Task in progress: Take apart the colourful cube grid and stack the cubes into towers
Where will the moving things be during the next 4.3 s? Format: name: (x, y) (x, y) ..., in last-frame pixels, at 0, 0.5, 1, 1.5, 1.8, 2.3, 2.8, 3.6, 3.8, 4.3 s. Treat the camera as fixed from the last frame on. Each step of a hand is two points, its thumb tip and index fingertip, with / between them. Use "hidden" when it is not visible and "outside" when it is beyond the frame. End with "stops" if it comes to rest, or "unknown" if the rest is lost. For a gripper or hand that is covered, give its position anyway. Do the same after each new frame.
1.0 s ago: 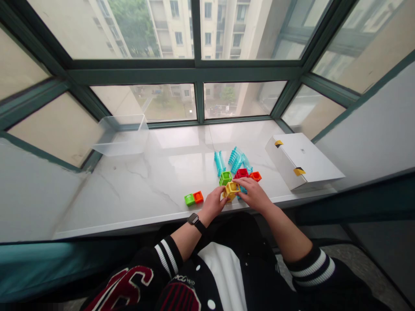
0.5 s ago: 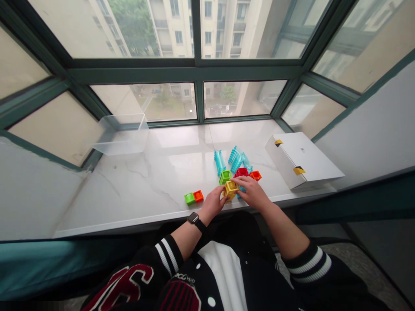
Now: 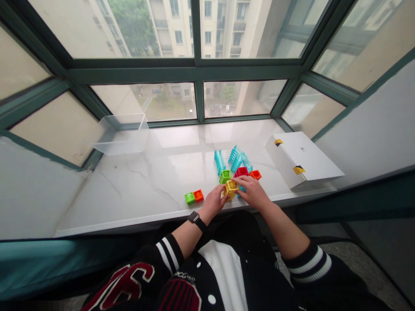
green cube: (190, 198) (190, 198) (190, 198) (193, 199) (192, 199) (193, 203) (180, 199) (200, 205) (199, 205) (207, 205)
left hand: (228, 197)/(228, 187) (220, 197)/(221, 188) (185, 201)/(185, 193) (198, 201)/(197, 190) (195, 200)/(197, 193) (194, 205)/(200, 193) (182, 197)/(181, 189) (196, 203)/(197, 196) (198, 203)/(194, 197) (209, 203)/(205, 199)
right hand: (236, 190)/(230, 179) (236, 189)/(230, 179) (235, 191)/(231, 177) (216, 199)/(208, 190) (207, 212)/(199, 202) (201, 220)/(194, 201) (201, 214)/(196, 196) (204, 209)/(204, 199) (206, 211)/(202, 198) (210, 210)/(204, 195)

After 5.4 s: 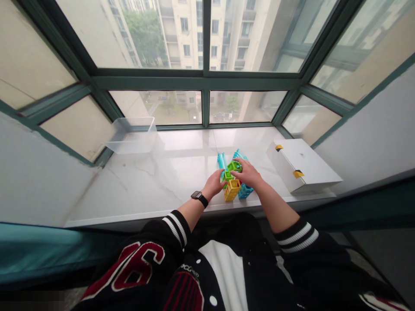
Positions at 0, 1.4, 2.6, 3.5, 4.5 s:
orange cube: hidden hidden (196, 192) (227, 188) (267, 174)
left hand: (226, 182)/(226, 170) (227, 182)/(227, 173) (194, 196)/(193, 191) (230, 197)/(223, 184) (269, 193)/(257, 175)
right hand: (232, 172)/(233, 161) (227, 175)/(228, 167) (209, 205)/(205, 192) (225, 195)/(232, 174) (262, 179)/(268, 168)

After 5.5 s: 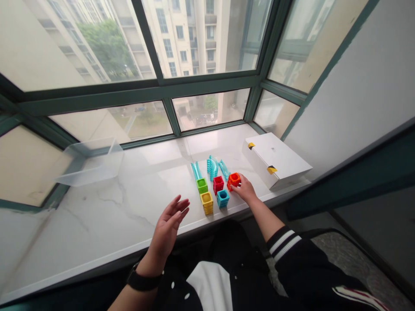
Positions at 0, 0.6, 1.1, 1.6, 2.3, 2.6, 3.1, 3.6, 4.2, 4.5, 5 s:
left hand: (180, 211)/(179, 197) (160, 220)/(158, 212) stops
right hand: (232, 186)/(234, 174) (231, 188)/(236, 175) (225, 202)/(228, 189) (221, 201)/(220, 192) (209, 203)/(206, 196) (210, 202)/(206, 197) (226, 191)/(221, 181) (170, 234)/(163, 220) (178, 230)/(174, 220) (176, 227)/(166, 225) (207, 207)/(198, 196)

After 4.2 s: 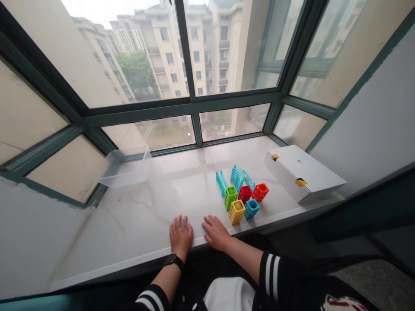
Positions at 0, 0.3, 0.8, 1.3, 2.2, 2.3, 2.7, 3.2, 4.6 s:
yellow cube: (238, 206) (238, 206) (235, 208) (210, 219) (212, 220) (212, 219) (214, 219) (215, 218) (205, 226)
yellow cube: hidden hidden hidden (201, 221) (206, 219) (206, 219) (209, 218) (210, 215) (204, 209)
yellow cube: hidden hidden hidden (193, 222) (199, 221) (199, 220) (195, 203) (196, 200) (196, 199)
yellow cube: hidden hidden hidden (186, 224) hidden hidden hidden hidden (175, 218)
left hand: (187, 225)/(186, 217) (187, 225)/(185, 217) (188, 225)/(186, 217) (186, 225)/(184, 215) (197, 227)/(198, 215) (194, 223)/(195, 214) (191, 207)/(193, 197) (192, 206)/(193, 198) (201, 232)/(200, 220)
right hand: (205, 236)/(201, 226) (214, 230)/(205, 227) (238, 214)/(229, 203) (213, 223)/(207, 214) (211, 224)/(208, 214) (212, 224)/(208, 214) (212, 224)/(211, 212) (212, 223)/(211, 220) (234, 196)/(228, 189)

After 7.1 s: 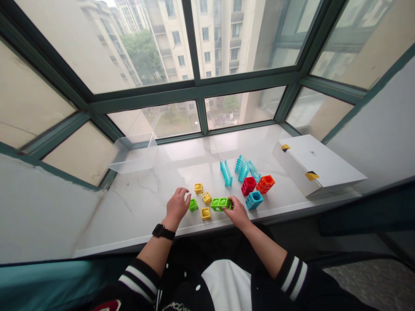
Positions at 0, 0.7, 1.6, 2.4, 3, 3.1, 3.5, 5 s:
green cube: (230, 204) (215, 201) (208, 183) stops
green cube: (217, 204) (204, 204) (183, 218) stops
blue cube: (257, 198) (257, 198) (257, 198) (243, 201) (219, 198) (220, 198) (218, 191) (212, 190)
blue cube: hidden hidden hidden (238, 205) (190, 192) (190, 190) (194, 194) (194, 191)
blue cube: hidden hidden hidden (229, 211) hidden hidden hidden (181, 211)
red cube: (250, 183) (250, 183) (250, 183) (250, 183) (250, 183) (250, 183) (250, 183) (218, 199)
left hand: (189, 195)/(189, 193) (205, 209)/(206, 196) (185, 221)/(187, 211) (209, 217)/(206, 203) (191, 196)/(187, 186) (189, 193)/(187, 184) (192, 196)/(192, 192) (189, 199)/(186, 193)
right hand: (224, 207)/(227, 202) (211, 208)/(213, 200) (209, 188)/(211, 180) (243, 207)/(239, 197) (220, 202)/(221, 192) (220, 202)/(222, 194) (217, 195)/(220, 189) (218, 202)/(219, 196)

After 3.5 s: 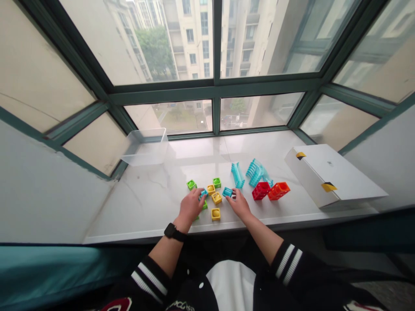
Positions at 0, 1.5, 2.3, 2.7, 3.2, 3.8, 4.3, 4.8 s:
orange cube: (283, 188) (283, 188) (283, 188) (283, 188) (279, 191) (233, 199) (216, 202) (215, 205)
red cube: (263, 188) (230, 200) (223, 202) (223, 202) (223, 202) hidden hidden hidden
red cube: hidden (199, 198) (201, 178) (200, 167) stops
red cube: hidden (195, 201) hidden hidden hidden (205, 205) stops
orange cube: (272, 195) (272, 195) (272, 195) (272, 195) (266, 198) (201, 187) (204, 182) (204, 182)
left hand: (204, 195)/(204, 191) (200, 198)/(197, 191) (199, 181)/(197, 174) (215, 203)/(216, 198) (220, 204)/(221, 197) (202, 191)/(199, 182) (200, 184)/(198, 175) (202, 190)/(202, 181)
right hand: (227, 197)/(230, 191) (229, 204)/(231, 197) (232, 214)/(230, 203) (245, 204)/(242, 196) (275, 195)/(276, 186) (227, 204)/(230, 194) (215, 208)/(214, 198) (217, 209)/(215, 197)

